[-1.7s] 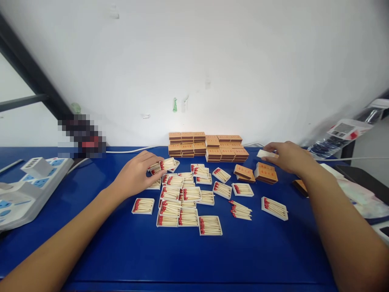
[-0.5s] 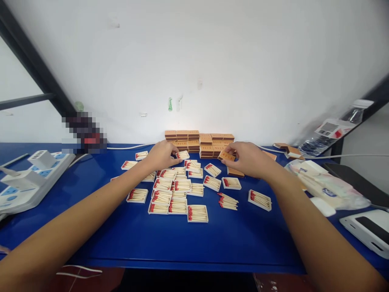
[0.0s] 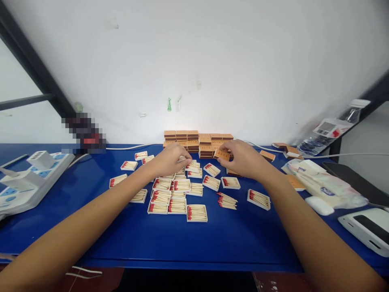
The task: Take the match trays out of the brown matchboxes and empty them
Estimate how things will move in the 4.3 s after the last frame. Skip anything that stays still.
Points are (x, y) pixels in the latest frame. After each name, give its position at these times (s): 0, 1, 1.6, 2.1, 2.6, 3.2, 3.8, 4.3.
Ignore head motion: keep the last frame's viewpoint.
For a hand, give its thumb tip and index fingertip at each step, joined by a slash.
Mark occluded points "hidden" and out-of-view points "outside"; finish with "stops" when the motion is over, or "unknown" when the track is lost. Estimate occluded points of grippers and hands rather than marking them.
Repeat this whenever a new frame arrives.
brown matchbox sleeve: (223, 154) (204, 158) (198, 155) (199, 156) (206, 155) (206, 152) (210, 155) (221, 144)
left hand: (194, 160)/(192, 166) (199, 166)/(199, 154) (196, 161)/(194, 152) (197, 164)/(194, 150) stops
right hand: (219, 158)/(219, 153) (203, 163)/(197, 154) (200, 155)/(203, 159) (204, 154)/(208, 150) (209, 154)/(213, 150) (215, 151)/(218, 150) (213, 157)/(218, 151) (225, 144)/(235, 141)

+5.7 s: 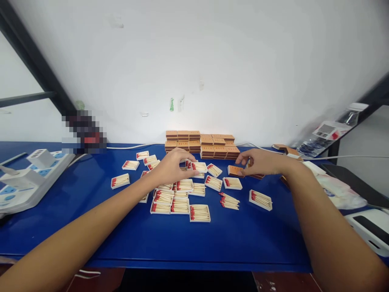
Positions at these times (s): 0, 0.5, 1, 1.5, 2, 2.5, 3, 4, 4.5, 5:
white tray of matches: (199, 167) (205, 183) stops
brown matchbox sleeve: (236, 170) (235, 170) (209, 165) (200, 157) (198, 159) (198, 159) (206, 156) (231, 142) stops
white tray of matches: hidden hidden hidden hidden (188, 163) (188, 162) (193, 161) (200, 168) (204, 167) (230, 161)
left hand: (200, 174)/(198, 164) (204, 191)/(202, 181) (207, 177)/(204, 159) (200, 165)/(198, 154) (200, 166)/(198, 158) (200, 167)/(198, 155) (198, 167)/(191, 158) (204, 175)/(200, 165) (207, 177)/(204, 158) (208, 178)/(204, 173)
right hand: (237, 174)/(238, 166) (236, 175)/(238, 169) (211, 173)/(209, 163) (206, 157)/(206, 150) (205, 156)/(205, 151) (202, 159)/(203, 151) (210, 156)/(214, 149) (233, 143)/(238, 140) (203, 161)/(205, 168) (226, 157)/(235, 162)

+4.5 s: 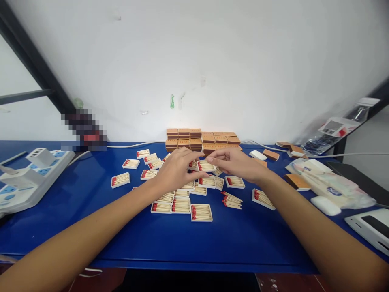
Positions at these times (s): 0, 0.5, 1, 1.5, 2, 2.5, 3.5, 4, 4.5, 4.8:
white tray of matches: (206, 165) (232, 159) (231, 164) stops
brown matchbox sleeve: hidden hidden (258, 163) (218, 160) (203, 158) (206, 158) (208, 140) stops
white tray of matches: hidden hidden hidden (210, 161) (195, 160) (195, 162) (195, 161) (179, 150) (179, 160) (178, 160)
left hand: (209, 176)/(206, 156) (210, 176)/(206, 172) (206, 174)/(205, 171) (210, 178)/(207, 158) (201, 166)/(201, 156) (200, 168)/(197, 155) (200, 168)/(197, 157) (184, 156)/(181, 151) (183, 165)/(181, 158) (185, 158)/(182, 156)
right hand: (205, 159)/(207, 166) (229, 154)/(237, 160) (250, 164)/(260, 161) (211, 163)/(218, 152) (205, 155)/(209, 151) (210, 154)/(213, 150) (214, 145)/(216, 143) (236, 159)/(236, 160) (245, 154)/(249, 156) (251, 170)/(251, 164)

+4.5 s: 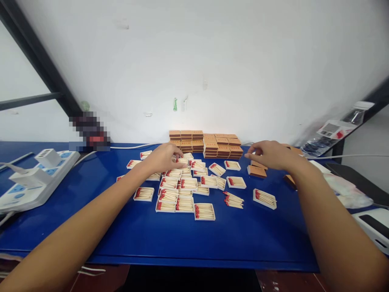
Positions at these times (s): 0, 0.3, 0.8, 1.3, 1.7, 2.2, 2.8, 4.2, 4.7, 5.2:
brown matchbox sleeve: (258, 165) (256, 170) (220, 163) (207, 162) (206, 158) (225, 144) stops
white tray of matches: hidden hidden (212, 164) (199, 164) (195, 161) (195, 159) (201, 165) (219, 166) stops
brown matchbox sleeve: (258, 172) (258, 172) (258, 172) (258, 172) (258, 172) (258, 172) (258, 172) (258, 172) (257, 164) (239, 160)
left hand: (186, 166)/(183, 159) (187, 159)/(184, 157) (206, 174)/(205, 159) (205, 170)/(202, 160) (203, 166)/(202, 157) (200, 165)/(195, 156) (205, 173)/(201, 162) (207, 170)/(203, 159) (205, 168)/(202, 161) (207, 172)/(205, 158)
right hand: (245, 156)/(250, 158) (252, 171)/(252, 165) (218, 171)/(214, 162) (208, 168)/(207, 153) (207, 157)/(208, 152) (228, 144)/(234, 143) (224, 147)/(231, 145) (242, 159)/(250, 160) (258, 169)/(262, 163) (241, 167)/(241, 157)

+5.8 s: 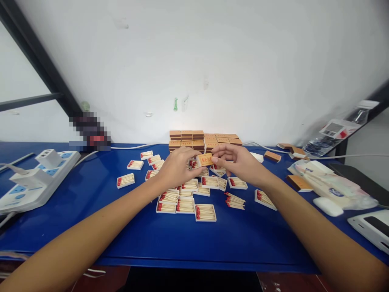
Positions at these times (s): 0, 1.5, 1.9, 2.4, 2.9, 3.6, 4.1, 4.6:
brown matchbox sleeve: (206, 160) (237, 147) (238, 147) stops
white tray of matches: (198, 161) (197, 162) (200, 164) (207, 155) (209, 157) (210, 157) stops
left hand: (206, 167)/(204, 157) (205, 169)/(198, 157) (206, 170)/(201, 158) (215, 162)/(209, 155) (217, 163)/(210, 159) (217, 163)/(209, 158) (216, 164)/(210, 159) (220, 162)/(211, 159)
right hand: (211, 160)/(211, 154) (235, 150)/(241, 144) (235, 150)/(241, 145) (238, 150)/(240, 153) (227, 150)/(232, 157) (228, 154)/(228, 159) (227, 157)/(217, 159) (223, 158)/(216, 159)

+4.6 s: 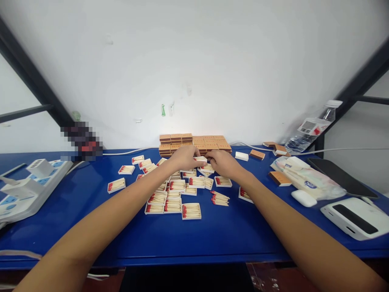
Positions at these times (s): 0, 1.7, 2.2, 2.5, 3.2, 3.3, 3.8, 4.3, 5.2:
white tray of matches: (220, 166) (220, 166) (220, 166) (220, 166) (220, 166) (220, 166) (217, 164) (216, 159) (216, 159)
white tray of matches: (200, 160) hidden (204, 161) (191, 161) (161, 161) (163, 161) (171, 170) stops
right hand: (211, 159)/(205, 161) (231, 150)/(230, 155) (230, 153)/(228, 157) (232, 155)/(231, 158) (223, 170)/(221, 164) (223, 170)/(220, 164) (219, 165)/(216, 164) (221, 157)/(220, 157) (220, 161)/(220, 158)

